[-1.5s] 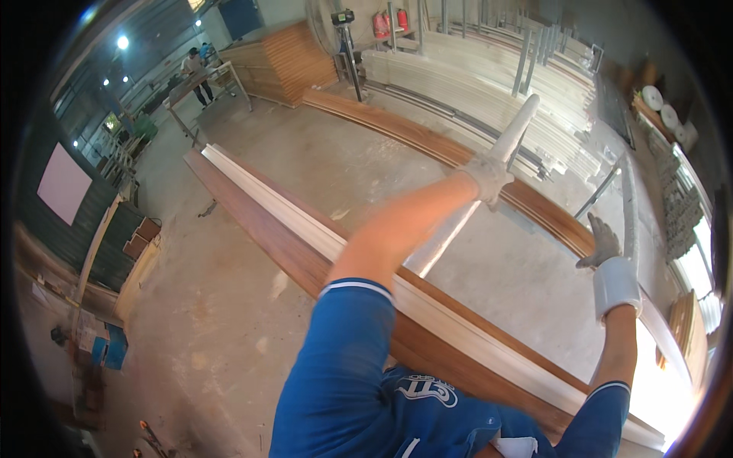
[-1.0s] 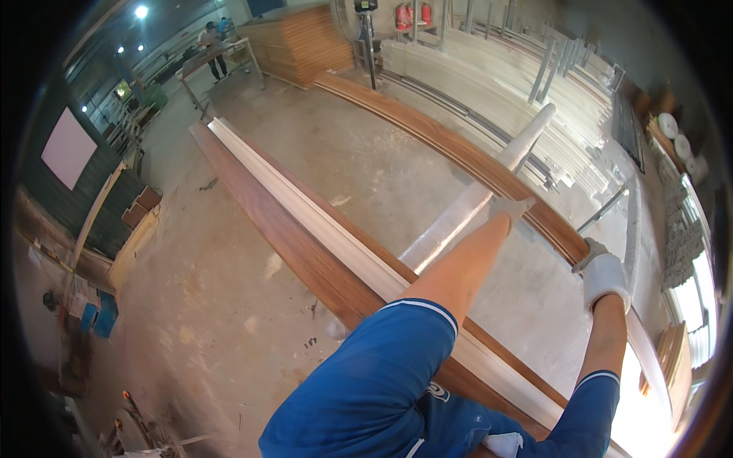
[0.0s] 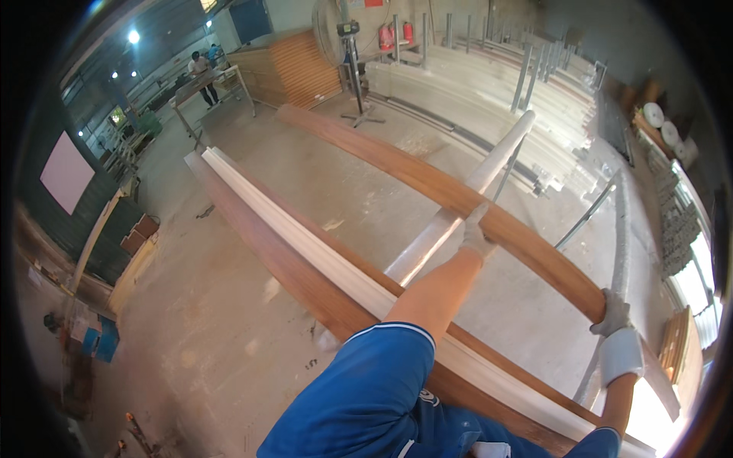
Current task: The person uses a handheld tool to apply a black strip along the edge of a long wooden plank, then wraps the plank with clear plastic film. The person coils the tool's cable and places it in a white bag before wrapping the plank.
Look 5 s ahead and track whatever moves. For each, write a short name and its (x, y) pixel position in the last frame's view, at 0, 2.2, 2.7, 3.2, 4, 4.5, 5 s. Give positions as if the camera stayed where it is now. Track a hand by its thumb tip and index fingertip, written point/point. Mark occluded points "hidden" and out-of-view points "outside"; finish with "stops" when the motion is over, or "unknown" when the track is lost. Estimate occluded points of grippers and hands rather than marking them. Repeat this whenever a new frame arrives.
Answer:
stack of long brown wood-grain planks: (510, 232) hidden hidden (576, 376) (527, 359) (522, 362) (488, 350)
roll of clear plastic film: (621, 355) hidden outside outside outside outside outside

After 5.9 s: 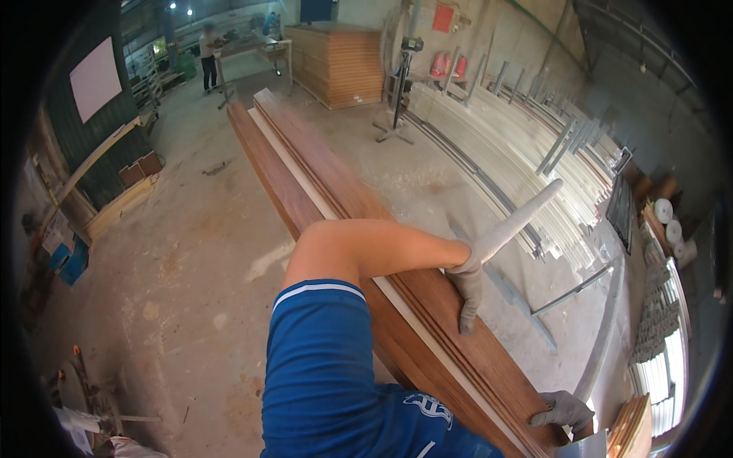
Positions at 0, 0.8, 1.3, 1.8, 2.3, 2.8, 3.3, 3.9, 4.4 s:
stack of long brown wood-grain planks: (464, 338) (455, 330) (465, 353) (491, 369) (535, 424) (511, 412) (484, 403) stops
roll of clear plastic film: (586, 449) (581, 441) (576, 445) outside outside outside (461, 373) (475, 391) (509, 344)
left hand: (459, 334)/(453, 324) (464, 312)/(464, 301) (482, 352)/(471, 349) (472, 364)/(469, 357) (508, 376)/(488, 369) (481, 369)/(476, 368) (462, 375)/(459, 368) (472, 384)/(470, 381) (506, 343)/(505, 337)
right hand: (528, 425)/(527, 398) (516, 410)/(518, 390) (517, 410)/(516, 391) (512, 415)/(521, 388) outside (455, 454)/(453, 444) (478, 399)/(472, 389) (483, 393)/(475, 383) (487, 393)/(478, 386)

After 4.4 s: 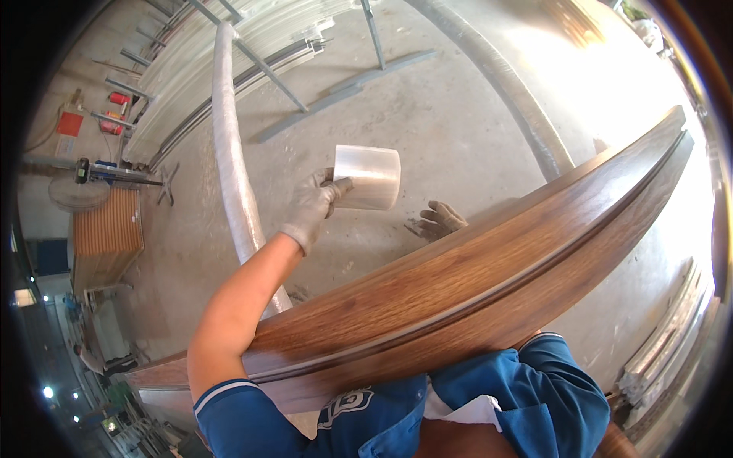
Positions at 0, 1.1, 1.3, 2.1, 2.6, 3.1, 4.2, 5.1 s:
roll of clear plastic film: (366, 177) (393, 209) (388, 207) (380, 244) hidden hidden (366, 415) (441, 315)
left hand: (360, 189)/(356, 177) (375, 200)/(370, 193) (367, 179)/(366, 181) (372, 367)/(360, 361) (394, 385)/(393, 391) (392, 371)/(386, 373) (399, 358)/(397, 357) (414, 330)/(407, 320)
right hand: (436, 204)/(424, 204) (397, 206)/(387, 199) (395, 199)/(388, 194) (379, 233)/(376, 219) (409, 272)/(404, 259) (440, 273)/(437, 261) (433, 385)/(406, 449) (385, 230)/(340, 216)

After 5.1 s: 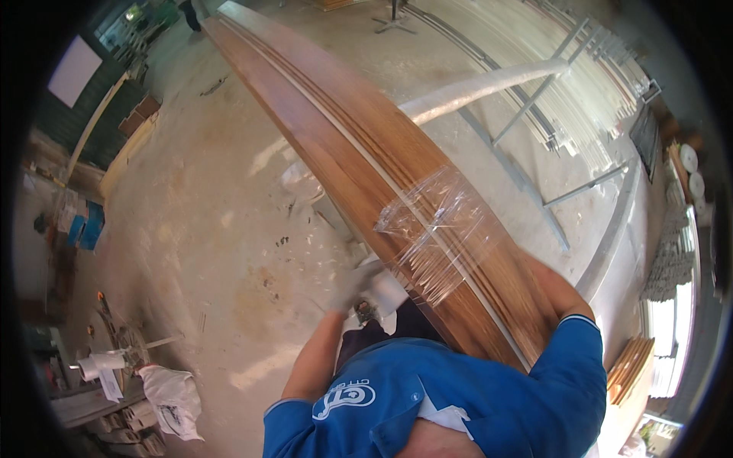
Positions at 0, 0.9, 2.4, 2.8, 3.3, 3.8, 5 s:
roll of clear plastic film: (389, 292) (386, 290) (526, 161) (488, 188) (620, 276) outside (624, 452)
left hand: (363, 272)/(367, 264) (372, 252)/(376, 251) (500, 168)/(496, 128) (500, 220)/(483, 215) (497, 213)/(489, 195) outside outside
right hand: (461, 220)/(462, 182) (460, 207)/(456, 191) (541, 181)/(526, 155) (495, 192)/(482, 185) (638, 278)/(646, 247) outside (627, 454)/(633, 454)

